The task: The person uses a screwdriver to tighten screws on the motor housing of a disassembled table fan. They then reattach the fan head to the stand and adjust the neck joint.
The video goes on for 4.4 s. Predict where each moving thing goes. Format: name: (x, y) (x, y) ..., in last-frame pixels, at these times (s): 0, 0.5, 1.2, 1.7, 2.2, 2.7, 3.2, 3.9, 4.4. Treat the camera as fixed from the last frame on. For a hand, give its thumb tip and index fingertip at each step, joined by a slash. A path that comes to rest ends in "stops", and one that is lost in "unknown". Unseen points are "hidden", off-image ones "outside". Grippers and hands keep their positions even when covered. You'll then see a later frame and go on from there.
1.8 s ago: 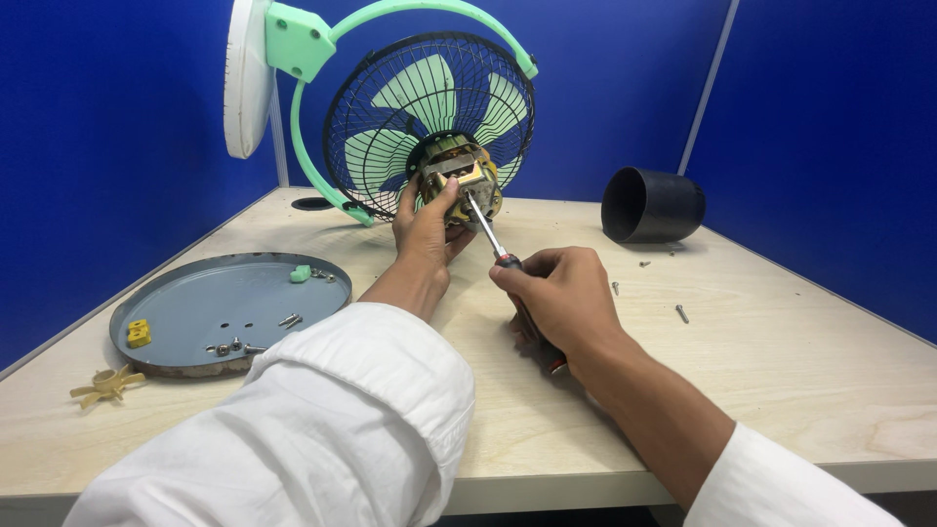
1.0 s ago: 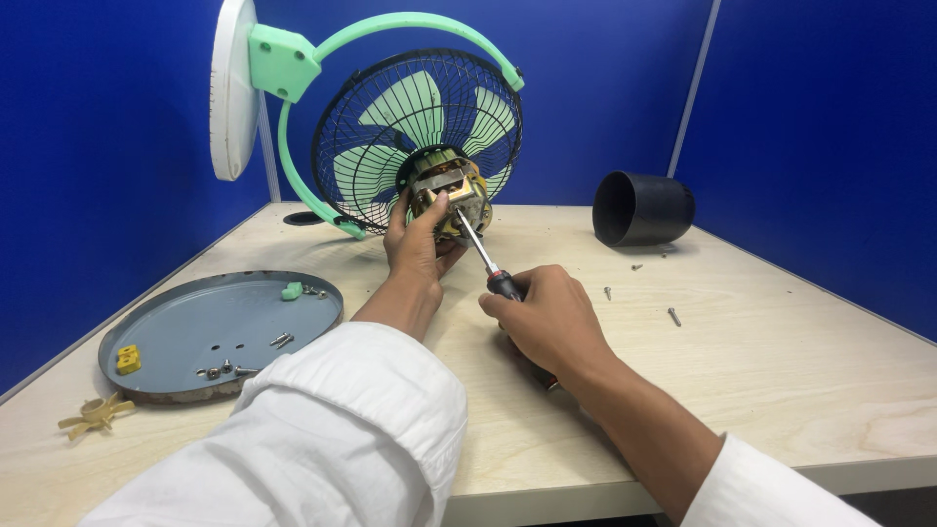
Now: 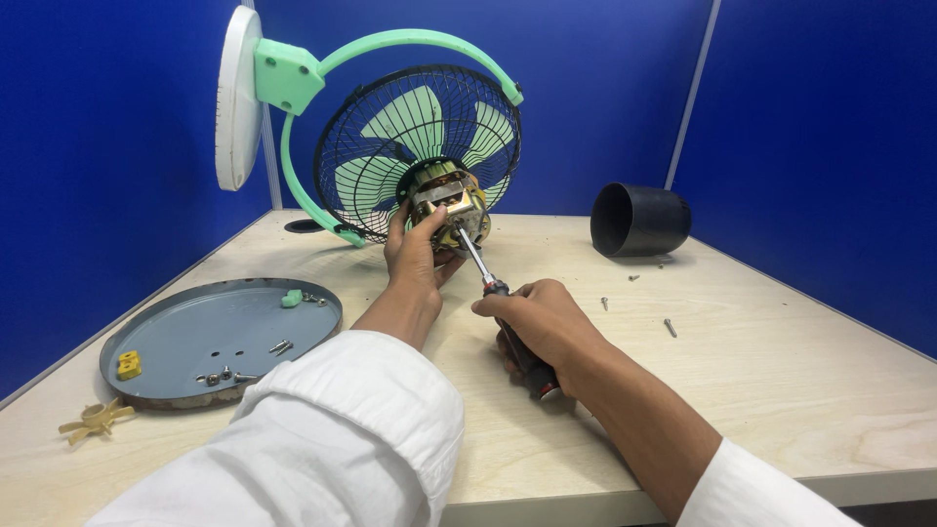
left hand: (444, 210)/(413, 197) (444, 211)/(411, 200) (442, 210)/(411, 200) (441, 211)/(412, 201) (459, 219)/(410, 198) (465, 225)/(411, 197) (461, 222)/(410, 197) (430, 201)/(405, 199) (429, 200)/(405, 198)
right hand: (479, 306)/(496, 326) (495, 294)/(527, 326) (479, 302)/(498, 320) (493, 263)/(482, 297) (483, 293)/(482, 318) (470, 292)/(497, 333) (494, 382)/(536, 371) (501, 305)/(492, 337) (492, 312)/(523, 345)

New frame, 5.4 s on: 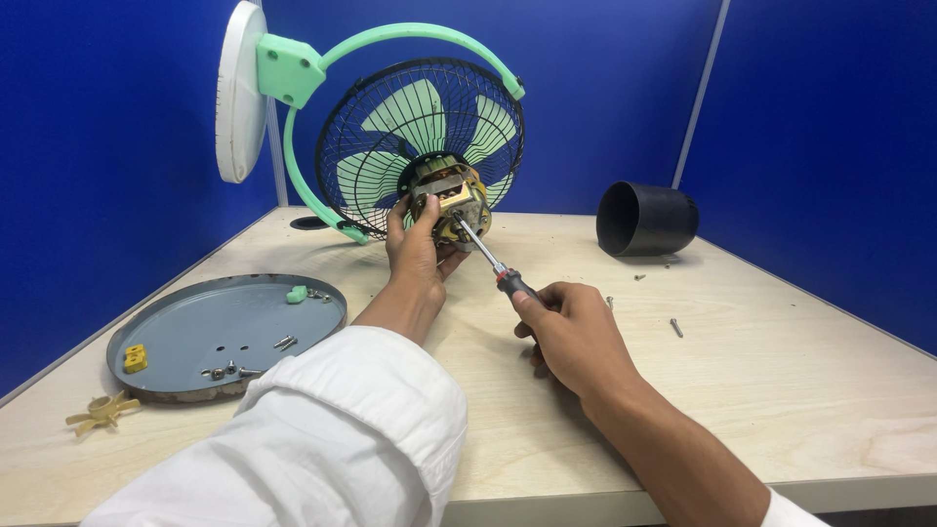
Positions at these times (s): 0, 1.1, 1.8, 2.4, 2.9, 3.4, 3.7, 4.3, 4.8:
left hand: (434, 197)/(411, 196) (445, 200)/(416, 198) (449, 203)/(416, 200) stops
right hand: (517, 295)/(521, 320) (511, 302)/(530, 318) (506, 304)/(524, 322) (504, 315)/(522, 318) (502, 304)/(517, 330) (514, 298)/(511, 322) (505, 284)/(508, 316) (520, 278)/(500, 315) (506, 294)/(509, 317)

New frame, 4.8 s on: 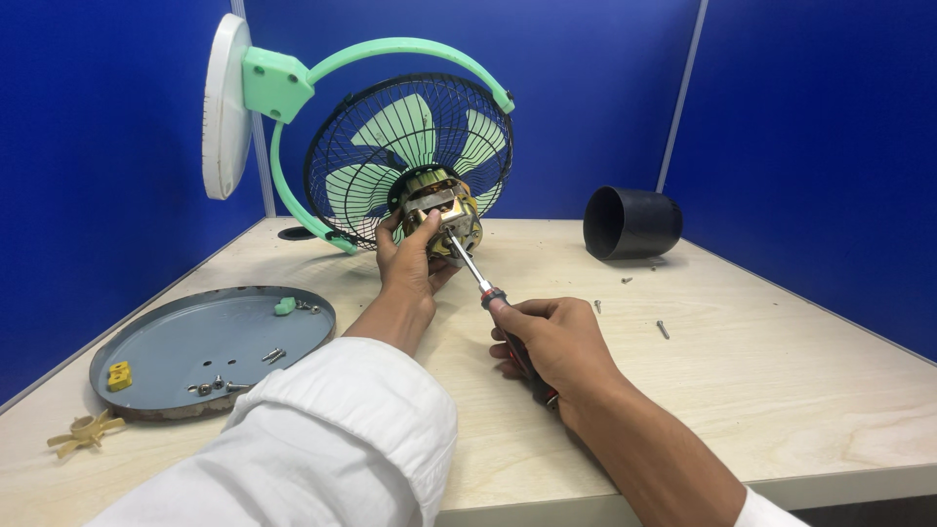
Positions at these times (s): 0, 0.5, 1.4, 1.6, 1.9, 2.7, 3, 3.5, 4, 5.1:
right hand: (491, 302)/(495, 324) (477, 300)/(491, 315) (474, 314)/(489, 308) (487, 306)/(490, 309) (499, 288)/(487, 303) (491, 291)/(478, 304) (484, 290)/(469, 307) (465, 295)/(467, 323) (471, 291)/(470, 316) (467, 293)/(479, 335)

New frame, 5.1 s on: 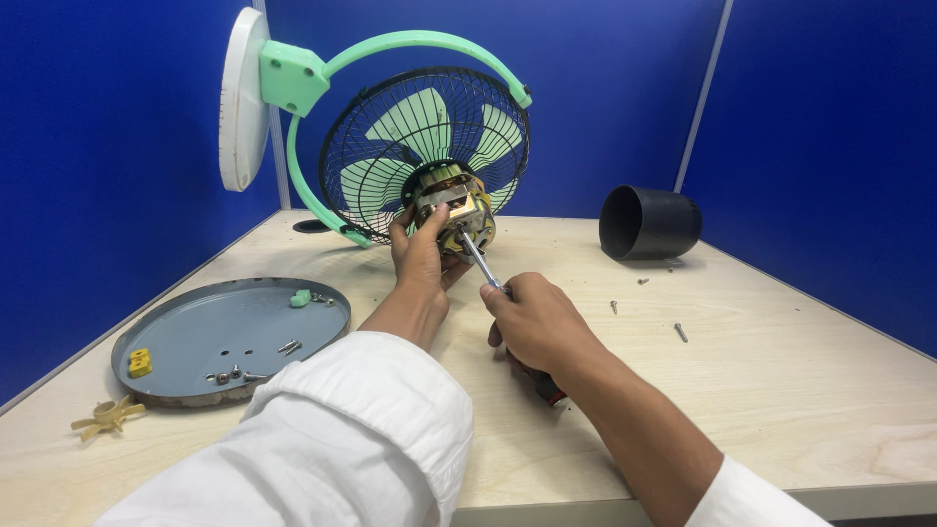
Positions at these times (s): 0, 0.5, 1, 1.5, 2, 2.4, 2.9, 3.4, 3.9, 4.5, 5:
right hand: (483, 289)/(495, 331) (472, 277)/(480, 307) (495, 283)/(485, 308) (469, 284)/(474, 309) (502, 268)/(472, 298) (480, 278)/(480, 299) (464, 290)/(483, 299) (492, 276)/(485, 292) (468, 295)/(484, 294) (465, 297)/(486, 293) (490, 257)/(473, 277)

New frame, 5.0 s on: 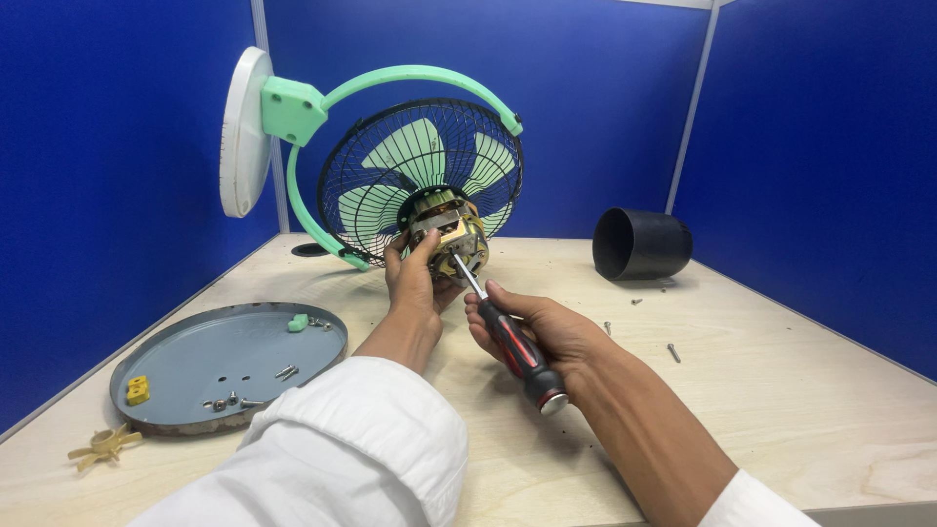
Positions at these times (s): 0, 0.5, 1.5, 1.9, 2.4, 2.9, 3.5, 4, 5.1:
red and black screwdriver: (493, 316) (488, 318) (487, 323) (536, 332) (554, 348) (561, 354) stops
mint green table fan with exposed motor: (420, 190) (420, 189) (421, 191) (421, 191) (417, 185) (416, 182) (419, 180) (424, 182) (419, 160)
left hand: (435, 231)/(412, 232) (435, 228)/(414, 231) (441, 233)/(413, 233) (417, 244)/(439, 245) (409, 230)/(432, 250) (406, 226)/(431, 248) (402, 222)/(432, 243) (419, 210)/(456, 225) (385, 224)/(447, 212)
right hand: (486, 283)/(469, 303) (469, 312)/(477, 312) (483, 297)/(475, 309) (516, 337)/(526, 320) (550, 361)/(547, 342) (531, 365)/(548, 351) (484, 267)/(501, 253) (482, 274)/(485, 262) (471, 251)/(487, 245)

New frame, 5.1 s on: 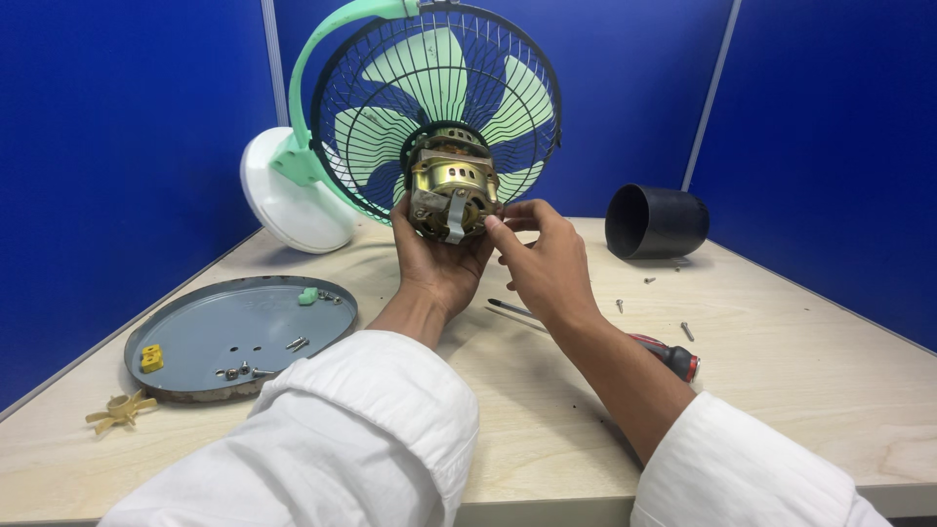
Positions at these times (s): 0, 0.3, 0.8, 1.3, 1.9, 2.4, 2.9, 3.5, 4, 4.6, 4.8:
mint green table fan with exposed motor: (436, 129) (447, 134) (450, 156) (452, 155) (478, 173) (477, 161) (489, 166) (505, 178) (502, 174) stops
left hand: (401, 195)/(464, 184) (405, 201)/(464, 200) (404, 215)/(453, 217) (408, 211)/(455, 214) (417, 188)/(453, 229) (405, 176)/(445, 208) (421, 163)/(429, 180) (455, 168)/(438, 172) (456, 193)/(448, 203) (431, 186)/(443, 203) (444, 195)/(445, 211)
right hand: (489, 223)/(504, 219) (502, 209)/(515, 208) (576, 182)/(581, 192) (588, 106)/(611, 121) (596, 130)/(572, 159) (604, 152)/(600, 156) (601, 162)/(603, 169) (578, 182)/(595, 209) (520, 228)/(562, 173) (539, 219)/(569, 167) (541, 217)/(569, 168)

